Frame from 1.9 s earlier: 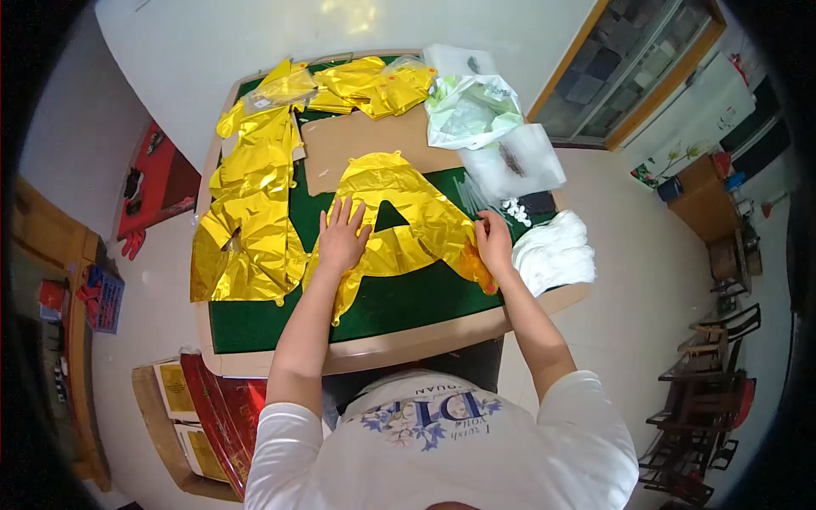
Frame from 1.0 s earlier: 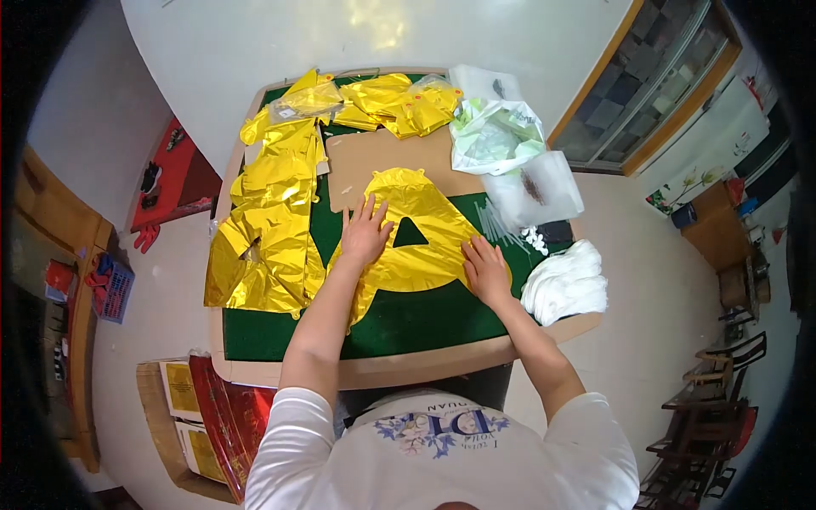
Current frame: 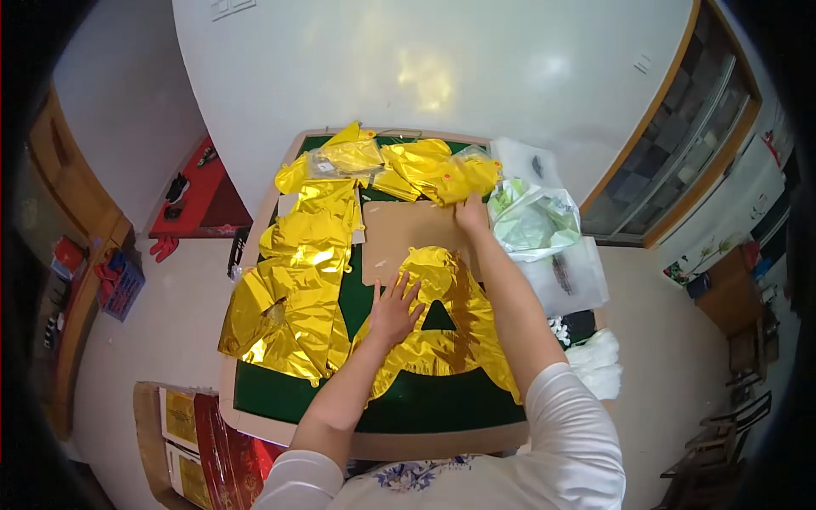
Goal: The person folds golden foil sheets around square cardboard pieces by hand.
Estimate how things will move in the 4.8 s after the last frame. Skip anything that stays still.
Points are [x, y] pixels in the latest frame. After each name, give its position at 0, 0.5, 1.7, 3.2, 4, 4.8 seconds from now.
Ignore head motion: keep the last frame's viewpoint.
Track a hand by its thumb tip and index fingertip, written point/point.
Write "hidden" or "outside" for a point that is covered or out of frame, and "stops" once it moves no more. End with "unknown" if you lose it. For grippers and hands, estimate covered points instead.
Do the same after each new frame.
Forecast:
gold foil letter balloon: [462, 178] [524, 123] [444, 372] [429, 328] [451, 331] [448, 333]
left hand: [423, 306]/[418, 282] [422, 306]/[418, 282] [433, 356]/[423, 347] [395, 335]/[392, 314] stops
right hand: [458, 200]/[467, 191] [550, 112]/[557, 99] [482, 309]/[487, 272] [423, 388]/[434, 355] [487, 388]/[489, 372] [480, 373]/[483, 352]

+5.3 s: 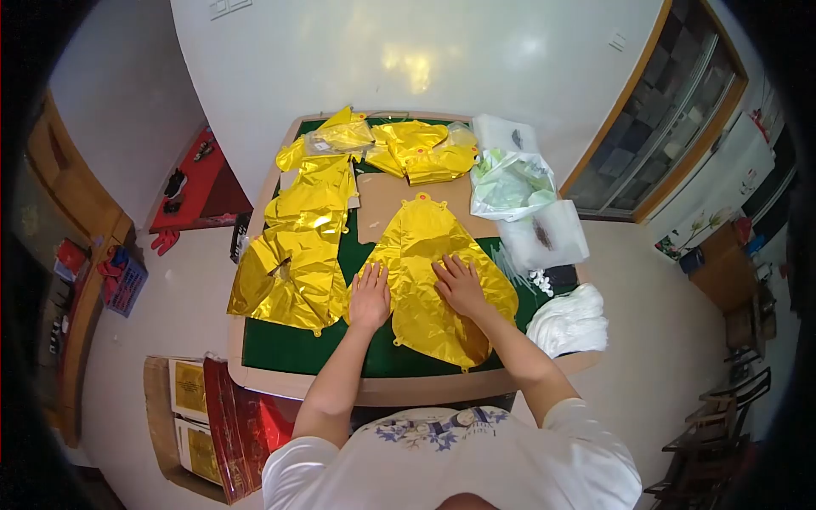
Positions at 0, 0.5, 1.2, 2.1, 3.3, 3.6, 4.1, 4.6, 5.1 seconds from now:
left hand: [387, 288]/[385, 268] [387, 287]/[384, 268] [438, 280]/[435, 256] [341, 240]/[317, 209] [315, 212]/[313, 210] [306, 291]/[302, 291] [323, 211]/[323, 204] [298, 264]/[295, 255] [303, 302]/[298, 265]
right hand: [439, 283]/[437, 263] [486, 285]/[482, 271] [485, 286]/[483, 267] [481, 285]/[477, 271] stops

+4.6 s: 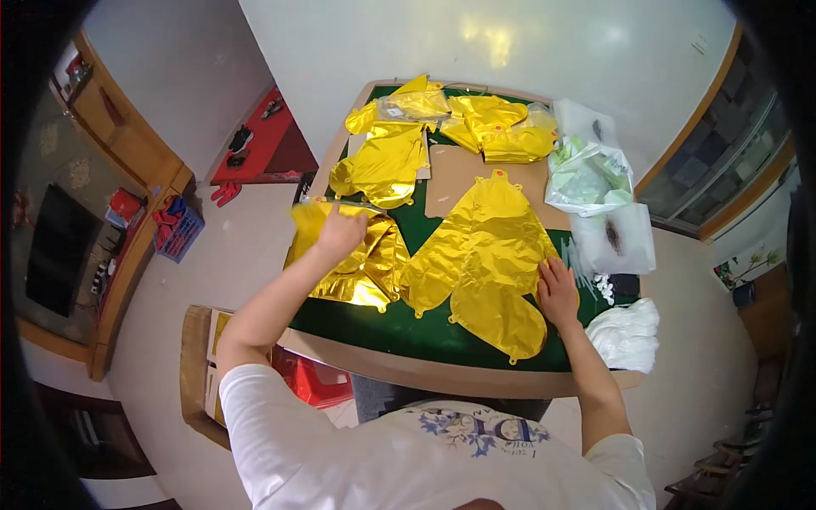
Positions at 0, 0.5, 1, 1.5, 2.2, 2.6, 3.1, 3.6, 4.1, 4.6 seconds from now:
gold foil letter balloon: [393, 150] [393, 150] [389, 152] [391, 143] [384, 96] [367, 40] [402, 112] [423, 196] [484, 238] [502, 245]
left hand: [358, 231]/[356, 222] [358, 270]/[358, 232] [384, 181]/[384, 179] [385, 163]/[377, 162] [361, 60]/[361, 59] outside [393, 34]/[368, 36] [477, 120]/[426, 115] [511, 165]/[482, 175] [474, 160]/[437, 157]
right hand: [542, 282]/[542, 265] [542, 282]/[542, 265] [542, 282]/[543, 264] [542, 282]/[544, 264] [543, 282]/[545, 264] [543, 282]/[545, 265] [544, 281]/[543, 266] [553, 264]/[556, 245] [510, 256]/[509, 221] [523, 254]/[524, 222]

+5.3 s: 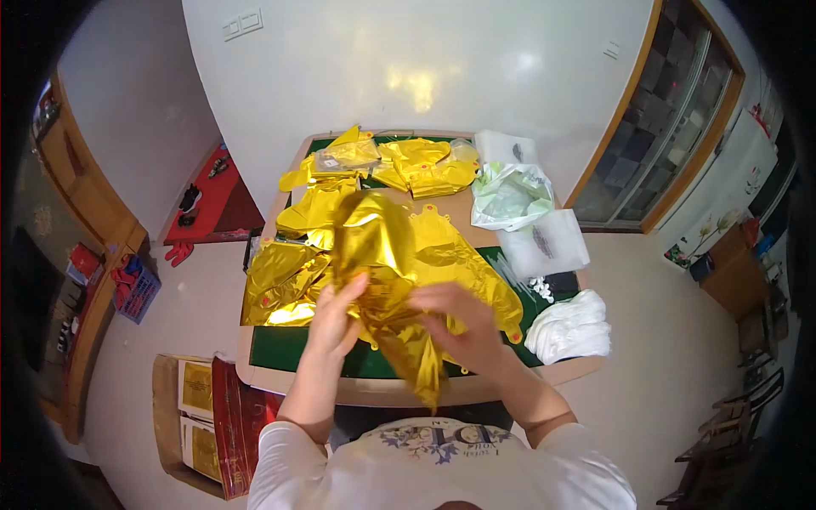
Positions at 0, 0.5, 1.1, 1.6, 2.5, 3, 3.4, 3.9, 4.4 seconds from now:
gold foil letter balloon: [385, 280] [407, 287] [440, 292] [441, 286] stops
left hand: [361, 276]/[366, 259] [371, 224]/[384, 222] [411, 235]/[412, 232] [403, 307]/[405, 294] [422, 300]/[425, 288] [443, 287]/[442, 267] stops
right hand: [420, 320]/[418, 289] [445, 320]/[447, 321] [477, 305]/[483, 310] [483, 311]/[485, 312] [476, 287]/[474, 273] stops

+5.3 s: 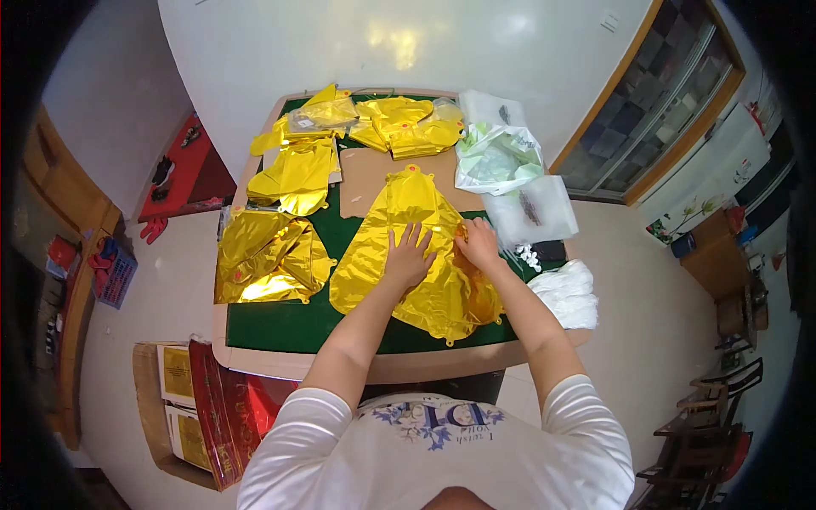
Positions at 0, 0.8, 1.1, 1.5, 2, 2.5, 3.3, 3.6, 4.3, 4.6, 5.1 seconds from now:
right hand: [458, 237]/[463, 223] [455, 228]/[453, 232] [458, 241]/[457, 235] [443, 243]/[441, 228] [447, 242]/[448, 221] [443, 240]/[444, 221] [438, 243]/[438, 226] [441, 237]/[439, 223] [476, 285]/[482, 277] [479, 287]/[487, 288] [458, 299]/[451, 281]

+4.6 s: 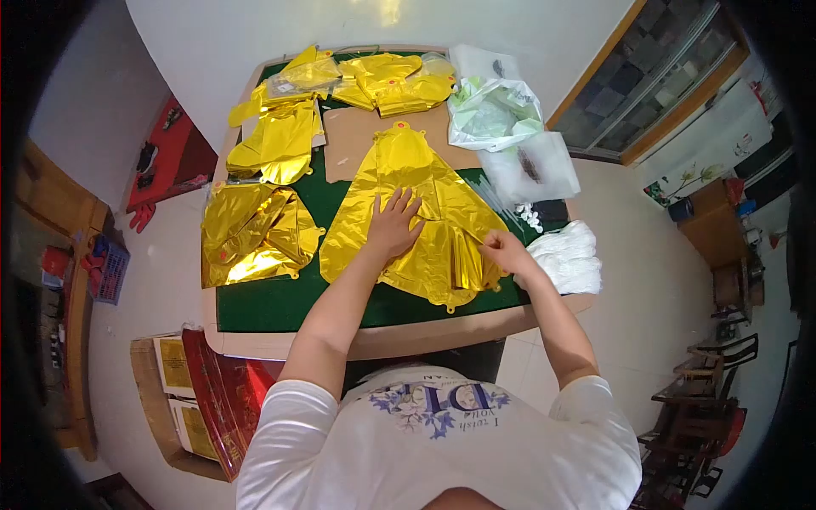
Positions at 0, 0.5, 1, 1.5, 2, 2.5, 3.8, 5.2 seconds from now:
left hand: [418, 220]/[418, 199] [419, 221]/[418, 199] [423, 221]/[418, 198] [426, 223]/[418, 199] [423, 222]/[418, 199] [427, 218]/[427, 195] [431, 240]/[428, 214] unknown
right hand: [479, 250]/[486, 252] [456, 264]/[449, 245] [445, 263]/[438, 247] [431, 253]/[428, 235] [430, 247]/[434, 219] [430, 247]/[435, 221] [472, 273]/[481, 274] [455, 292]/[443, 274]

